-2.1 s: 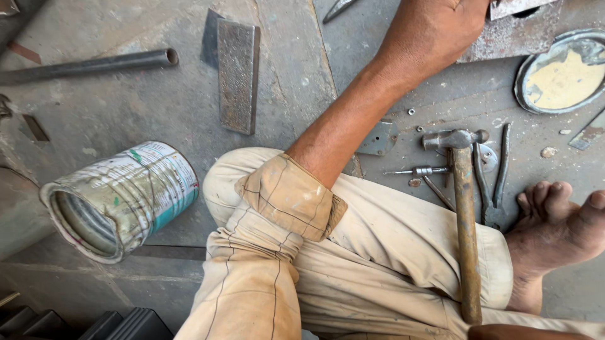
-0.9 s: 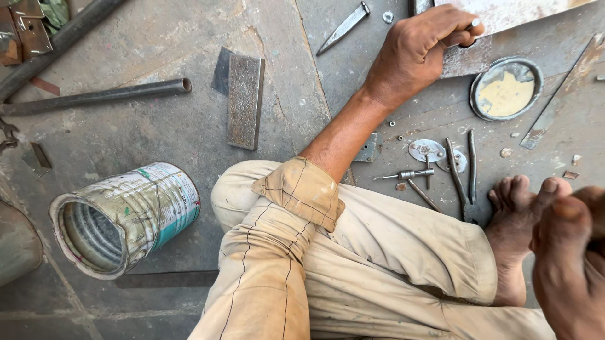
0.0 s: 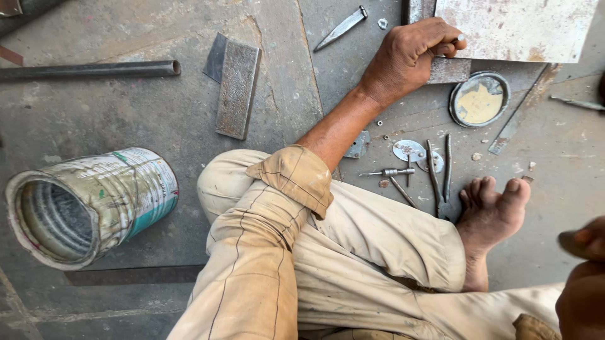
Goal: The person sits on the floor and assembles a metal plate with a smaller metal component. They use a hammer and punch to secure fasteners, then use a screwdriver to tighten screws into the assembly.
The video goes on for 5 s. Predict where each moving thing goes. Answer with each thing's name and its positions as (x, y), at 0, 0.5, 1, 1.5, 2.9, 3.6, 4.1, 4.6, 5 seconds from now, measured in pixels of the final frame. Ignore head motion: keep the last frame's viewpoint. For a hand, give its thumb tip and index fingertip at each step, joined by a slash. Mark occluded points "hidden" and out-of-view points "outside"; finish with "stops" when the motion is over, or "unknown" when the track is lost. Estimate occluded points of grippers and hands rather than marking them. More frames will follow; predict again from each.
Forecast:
ball-peen hammer with wooden handle: hidden outside (531, 87) (489, 88) (429, 207) stops
rectangular sheet-metal plate with corner holes: (518, 28) (518, 28) (518, 28) (518, 28) (468, 144) (494, 98) (510, 98) (455, 118) (501, 82)
thin nail-like steel punch: (459, 39) (454, 40) (454, 37) (453, 37) (511, 20) (529, 0) outside (434, 45) outside
left hand: (445, 43)/(463, 38) (432, 45)/(460, 41) (434, 42)/(462, 40) (439, 38)/(455, 38) (500, 23)/(508, 35) outside (399, 51)/(399, 39) outside/(388, 0) (393, 38)/(386, 22)
right hand: (532, 178)/(514, 184) outside (502, 168)/(517, 176) (476, 154)/(495, 161) (478, 172)/(474, 152) (504, 127)/(501, 111) (516, 130)/(512, 110) (473, 134)/(465, 124) (512, 113)/(508, 93)

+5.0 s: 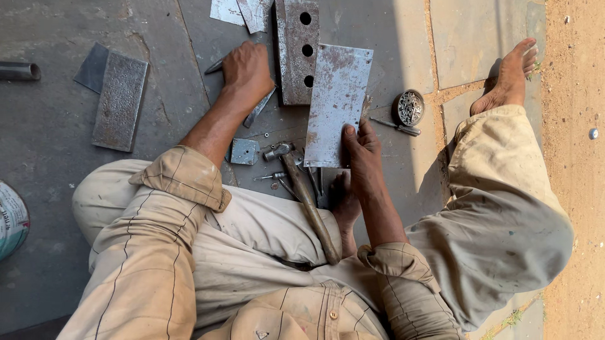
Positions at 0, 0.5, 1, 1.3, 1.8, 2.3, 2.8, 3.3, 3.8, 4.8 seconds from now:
ball-peen hammer with wooden handle: (304, 196) (304, 196) (304, 196) (304, 196) (304, 196) (304, 196) (304, 196) (304, 196) (306, 195) (411, 137)
rectangular sheet-metal plate with corner holes: (337, 106) (326, 76) (332, 68) (327, 60) (303, 54) (311, 62) (320, 69) (322, 68) (308, 51) (308, 51)
thin nail-like steel punch: (321, 47) (309, 27) hidden hidden hidden hidden hidden hidden (299, 56) (305, 76)
left hand: (266, 73)/(259, 60) (240, 80)/(243, 73) (269, 85)/(267, 76) (281, 77)/(275, 60) unknown
right hand: (347, 127)/(343, 115) (327, 114)/(336, 93) (342, 98)/(349, 81) (352, 72)/(352, 62) (333, 60)/(333, 53) (333, 61)/(333, 54) (333, 64)/(331, 59) (343, 63)/(344, 67) (303, 209)/(305, 208) (357, 158)/(360, 163)

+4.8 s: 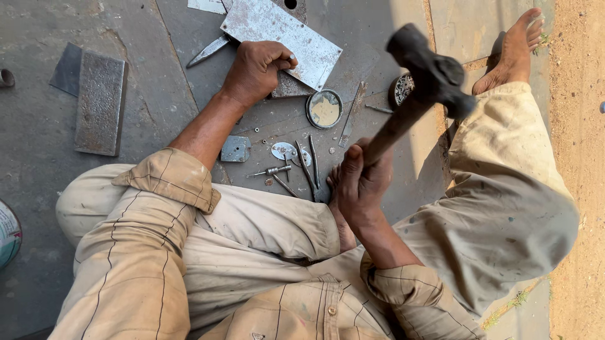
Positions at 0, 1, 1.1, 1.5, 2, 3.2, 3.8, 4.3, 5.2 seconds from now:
ball-peen hammer with wooden handle: (402, 118) (293, 179) (291, 183) (295, 195) (295, 195) (295, 195) (295, 195) (325, 154) (381, 113)
rectangular sheet-metal plate with corner holes: (282, 40) (282, 40) (282, 40) (282, 40) (293, 15) (294, 20) stops
thin nail-like steel punch: (292, 59) (290, 51) (289, 44) (261, 6) outside (278, 28) (274, 36) (275, 36) (285, 56)
left hand: (286, 58)/(293, 61) (281, 54)/(290, 54) (284, 49)/(289, 51) (266, 15)/(272, 16) (256, 4)/(260, 3) (284, 38)/(282, 36) (280, 42)/(277, 43) (279, 44)/(279, 47) (280, 54)/(281, 60)
right hand: (347, 142)/(352, 147) (298, 185)/(295, 209) (290, 190)/(290, 216) (326, 79)/(346, 65) (328, 60)/(333, 58) (313, 67)/(313, 66) (302, 122)/(311, 126) (320, 187)/(321, 179) (338, 138)/(348, 139)

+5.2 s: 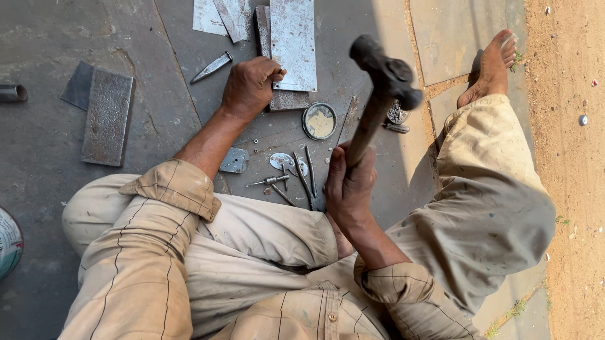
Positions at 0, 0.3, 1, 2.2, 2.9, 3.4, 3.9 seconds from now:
ball-peen hammer with wooden handle: (371, 118) (338, 106) (317, 120) (291, 218) stops
rectangular sheet-metal plate with corner holes: (293, 42) (293, 42) (293, 42) (330, 188) (317, 161) (301, 150) (193, 48)
thin nail-like steel punch: (282, 72) (282, 73) (279, 70) (351, 128) (371, 112) (399, 93) hidden
left hand: (277, 71)/(278, 76) (276, 69)/(279, 75) (277, 67)/(279, 68) (329, 96)/(359, 112) (332, 105)/(366, 93) (326, 101)/(361, 92) outside
right hand: (332, 144)/(342, 145) (322, 144)/(332, 146) (312, 156)/(315, 170) (359, 132)/(366, 134) (378, 108)/(378, 116) (409, 92)/(407, 103) (274, 111)/(285, 111)

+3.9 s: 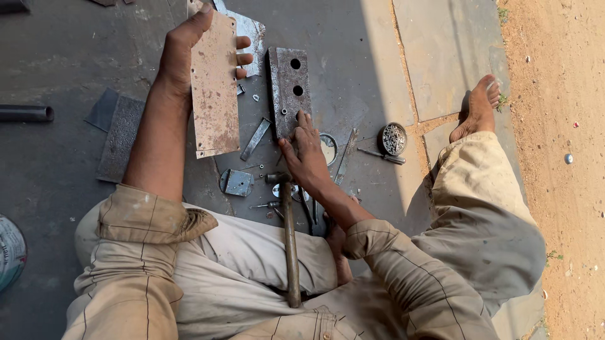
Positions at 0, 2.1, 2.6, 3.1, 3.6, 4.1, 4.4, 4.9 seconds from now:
rectangular sheet-metal plate with corner holes: (215, 83) hidden (326, 101) (342, 129) (348, 138) (338, 154) (336, 151) (336, 141)
thin nail-like steel punch: hidden (233, 140) (388, 143) (352, 149) (337, 137) (332, 139) (329, 136) (326, 141)
right hand: (282, 140)/(292, 141) (234, 142)/(243, 142) (405, 138)/(420, 129) (374, 155)/(387, 154) (359, 150)/(373, 150) (338, 137)/(354, 144) (344, 140)/(357, 145) (337, 147)/(351, 152)

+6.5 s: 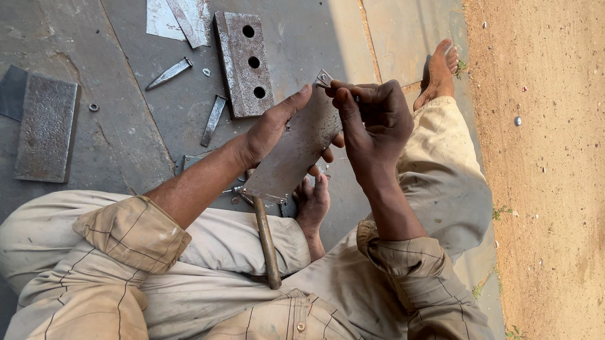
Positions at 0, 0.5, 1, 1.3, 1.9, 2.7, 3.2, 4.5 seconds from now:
rectangular sheet-metal plate with corner holes: (299, 138) (289, 147) (288, 149) (290, 119) (295, 121) (286, 105) (287, 119) (287, 118)
thin nail-like steel punch: (324, 86) (310, 85) (310, 90) (365, 87) (358, 78) (325, 109) (299, 128) (349, 102)
left hand: (304, 86)/(339, 109) (296, 87)/(329, 107) (297, 89)/(327, 119) (283, 68)/(327, 87) (307, 98)/(332, 111) (288, 78)/(328, 90) (295, 96)/(319, 101) (285, 100)/(320, 107)
right hand: (340, 95)/(353, 101) (321, 85)/(333, 94) (323, 79)/(337, 88) (393, 83)/(398, 89) (381, 81)/(391, 86) (342, 112)/(355, 114) (307, 126)/(313, 122) (339, 102)/(350, 106)

